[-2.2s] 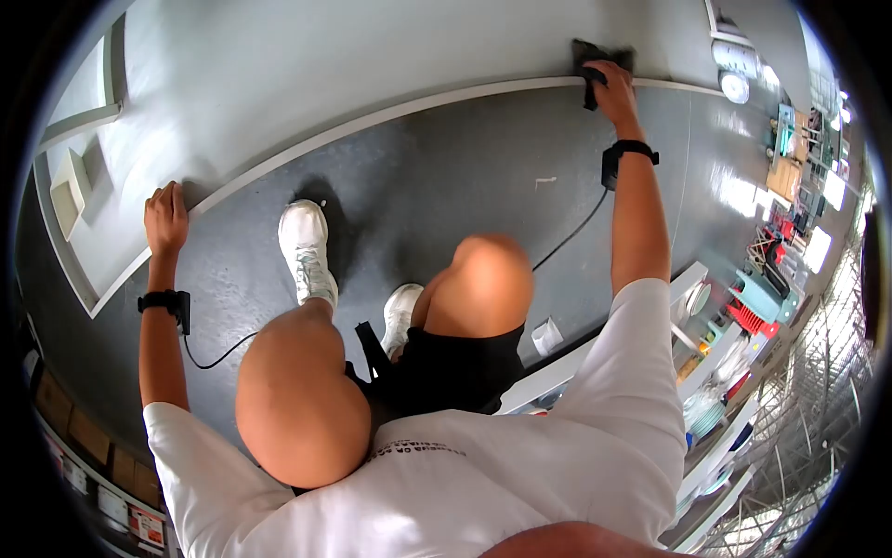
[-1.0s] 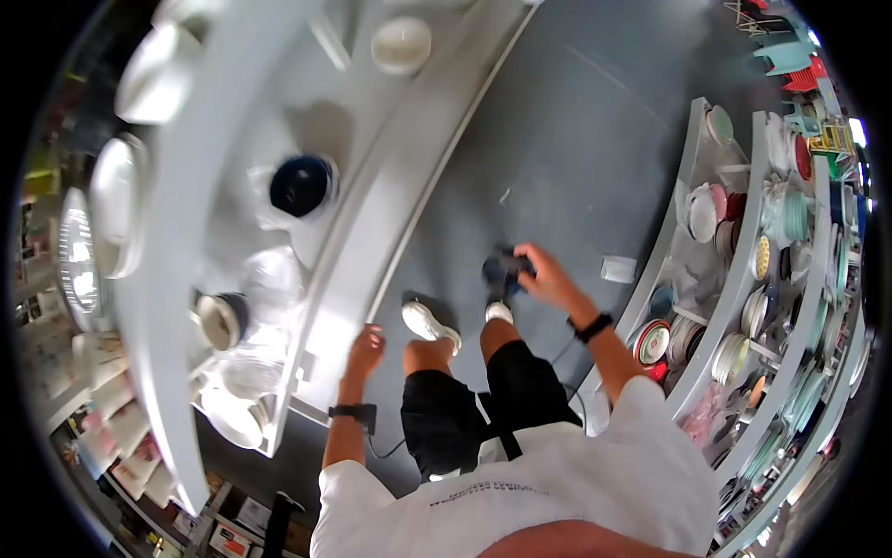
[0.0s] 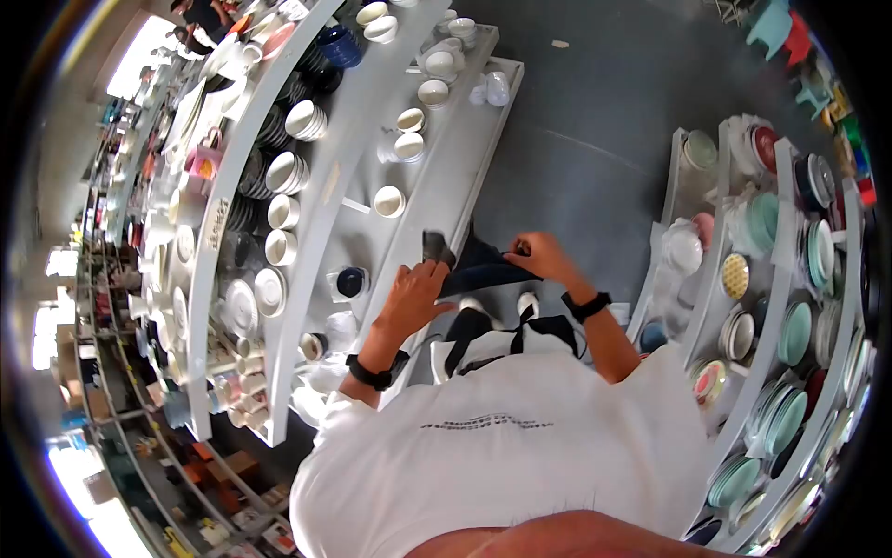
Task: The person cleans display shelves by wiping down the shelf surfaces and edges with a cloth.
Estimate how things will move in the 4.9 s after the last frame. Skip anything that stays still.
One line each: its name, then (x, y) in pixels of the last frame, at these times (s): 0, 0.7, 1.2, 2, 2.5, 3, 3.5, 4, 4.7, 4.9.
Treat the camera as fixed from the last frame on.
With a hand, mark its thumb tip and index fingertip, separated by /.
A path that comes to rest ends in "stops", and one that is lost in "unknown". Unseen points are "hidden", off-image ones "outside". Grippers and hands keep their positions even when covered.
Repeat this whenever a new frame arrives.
blue and gray cleaning cloth: (477, 264) (480, 102) (503, 58) outside (409, 61) (373, 141) (284, 169) (217, 262) (207, 291) (202, 307)
left hand: (451, 294)/(443, 276) (453, 114)/(442, 101) outside unknown
right hand: (504, 260)/(513, 253) (501, 99)/(500, 96) (498, 46)/(500, 51) outside (403, 45)/(402, 44) (408, 120)/(400, 125) (299, 127)/(296, 134) (233, 258)/(218, 258) (215, 298)/(205, 291) (207, 315)/(198, 296)

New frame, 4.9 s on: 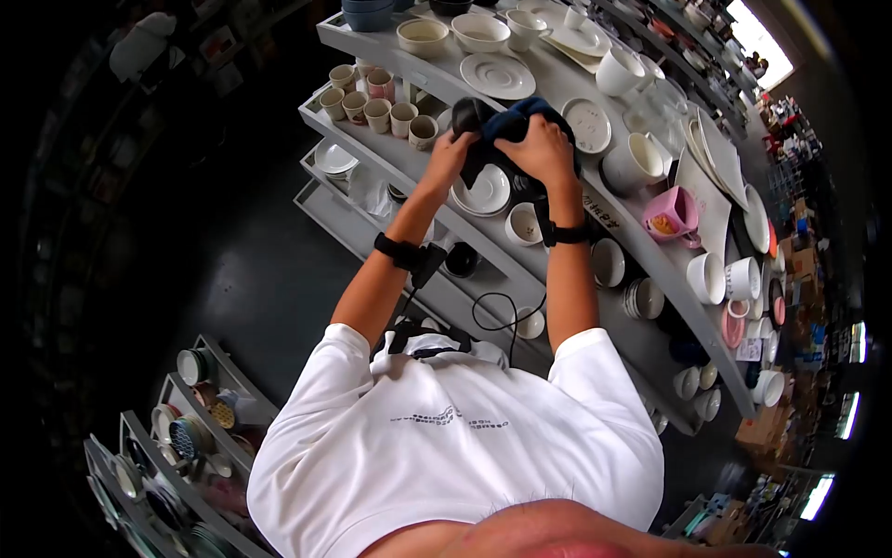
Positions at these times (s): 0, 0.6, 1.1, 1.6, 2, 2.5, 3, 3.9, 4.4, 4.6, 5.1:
blue and gray cleaning cloth: (507, 131) (501, 145) (386, 85) (367, 62) (340, 50) (349, 58) (324, 50) (314, 33) (291, 57) (301, 53) (279, 62)
left hand: (470, 130)/(476, 131) (453, 149)/(463, 146) (321, 80)/(351, 73) (333, 68)/(340, 63) (309, 47)/(310, 50) (310, 39)/(312, 49) (318, 26)/(327, 22) (343, 9)/(353, 2) (320, 25)/(331, 17) (333, 18)/(345, 12) (310, 25)/(323, 14)
right hand: (494, 139)/(524, 127) (493, 144)/(509, 127) (386, 107)/(384, 99) (355, 73)/(361, 55) (348, 61)/(365, 45) (370, 65)/(376, 55) (316, 58)/(332, 49) (301, 42)/(306, 33) (279, 74)/(286, 64) (283, 72)/(290, 62) (262, 75)/(268, 62)

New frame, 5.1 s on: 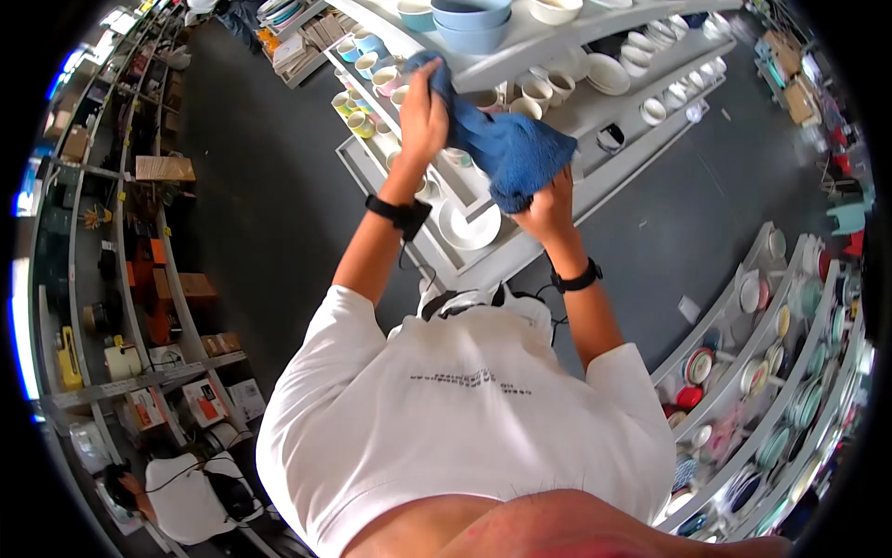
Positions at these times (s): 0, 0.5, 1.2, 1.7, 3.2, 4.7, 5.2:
blue and gray cleaning cloth: (505, 144) (419, 93) (381, 53) (344, 20) outside outside outside
left hand: (433, 92)/(438, 62) (379, 38)/(379, 24) (339, 77)/(353, 66) (137, 99)/(140, 92) (318, 8)/outside (272, 14)/(287, 8) outside
right hand: (501, 186)/(512, 153) (423, 150)/(421, 114) (379, 76)/(379, 52) (339, 17)/(334, 10) (303, 6)/outside outside outside

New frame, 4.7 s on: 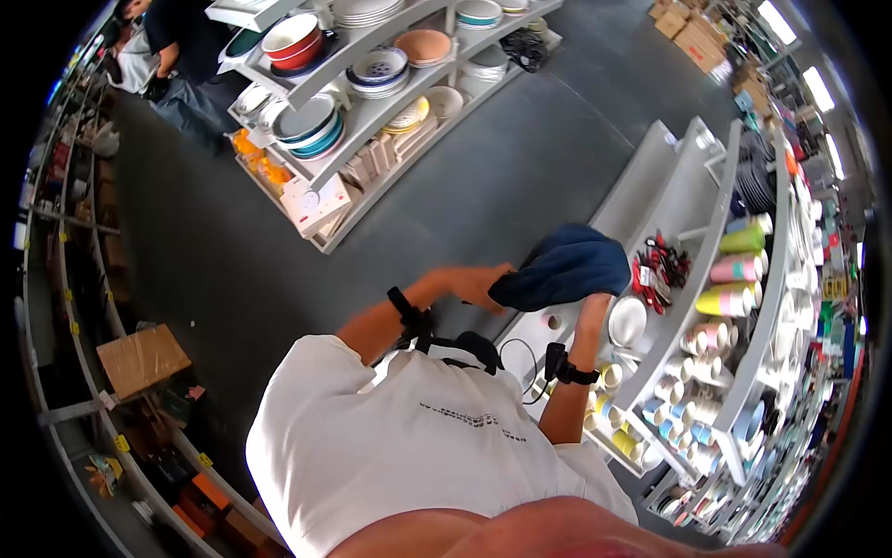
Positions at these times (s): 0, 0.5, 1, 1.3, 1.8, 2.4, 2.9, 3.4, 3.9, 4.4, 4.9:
blue and gray cleaning cloth: (564, 268) (488, 117) (340, 31) (299, 10) outside outside outside outside outside (449, 1) (452, 17)
left hand: (504, 313)/(512, 278) (428, 114)/(450, 128) (297, 38)/(305, 26) (292, 4)/(266, 10) outside outside outside outside outside outside outside
right hand: (605, 272)/(606, 260) (535, 105)/(506, 101) (374, 40)/(366, 38) (327, 12)/(319, 15) outside outside outside outside outside outside (443, 1)/(438, 0)

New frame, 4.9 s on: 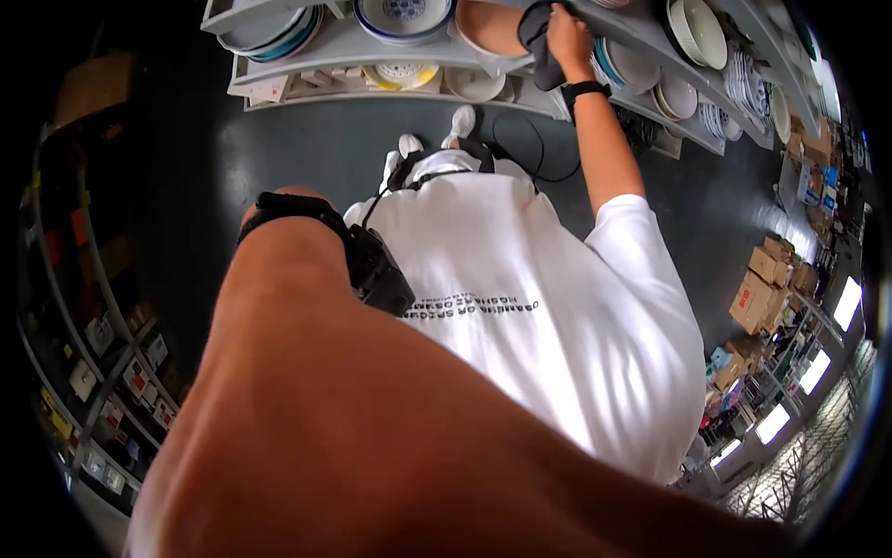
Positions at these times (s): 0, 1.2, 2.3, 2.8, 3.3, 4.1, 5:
blue and gray cleaning cloth: (541, 39) (642, 76) (651, 63) (781, 41) (733, 2) outside outside
right hand: (561, 12)/(561, 3) (635, 46)/(638, 40) (658, 54)/(660, 43) unknown

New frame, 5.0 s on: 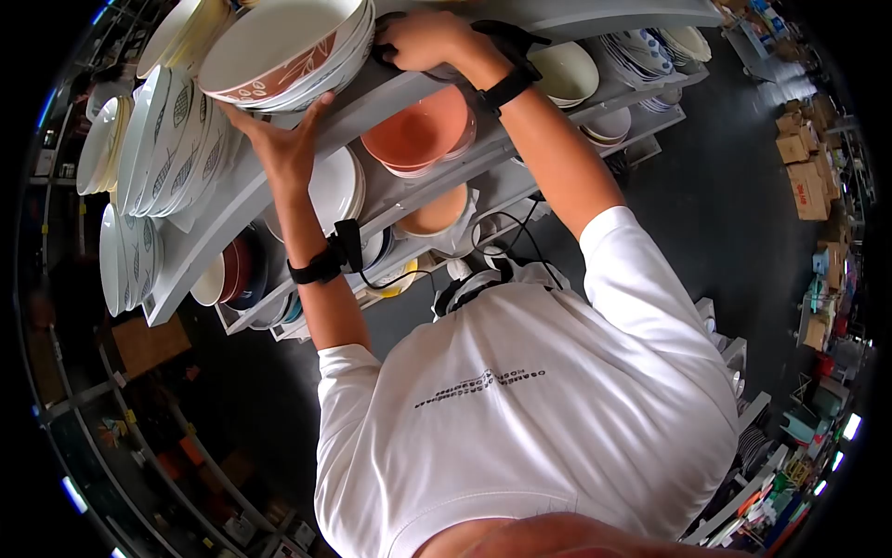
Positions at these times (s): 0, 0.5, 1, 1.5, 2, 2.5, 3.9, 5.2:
blue and gray cleaning cloth: (488, 42) (466, 55) (369, 125) (324, 126) (311, 302) (560, 157) (655, 68) (526, 19)
left hand: (335, 96)/(219, 92) (297, 148)/(221, 147) (417, 174)/(401, 149) (351, 204)/(350, 190) (313, 294)/(319, 283) (553, 165)/(546, 153) (482, 71)/(492, 53) (326, 64)/(240, 65)
right hand: (394, 56)/(374, 48) (421, 49)/(418, 41) (357, 117)/(346, 97) (296, 175)/(286, 161) (390, 257)/(356, 246) (592, 162)/(563, 135) (644, 59)/(640, 49) (498, 24)/(492, 20)

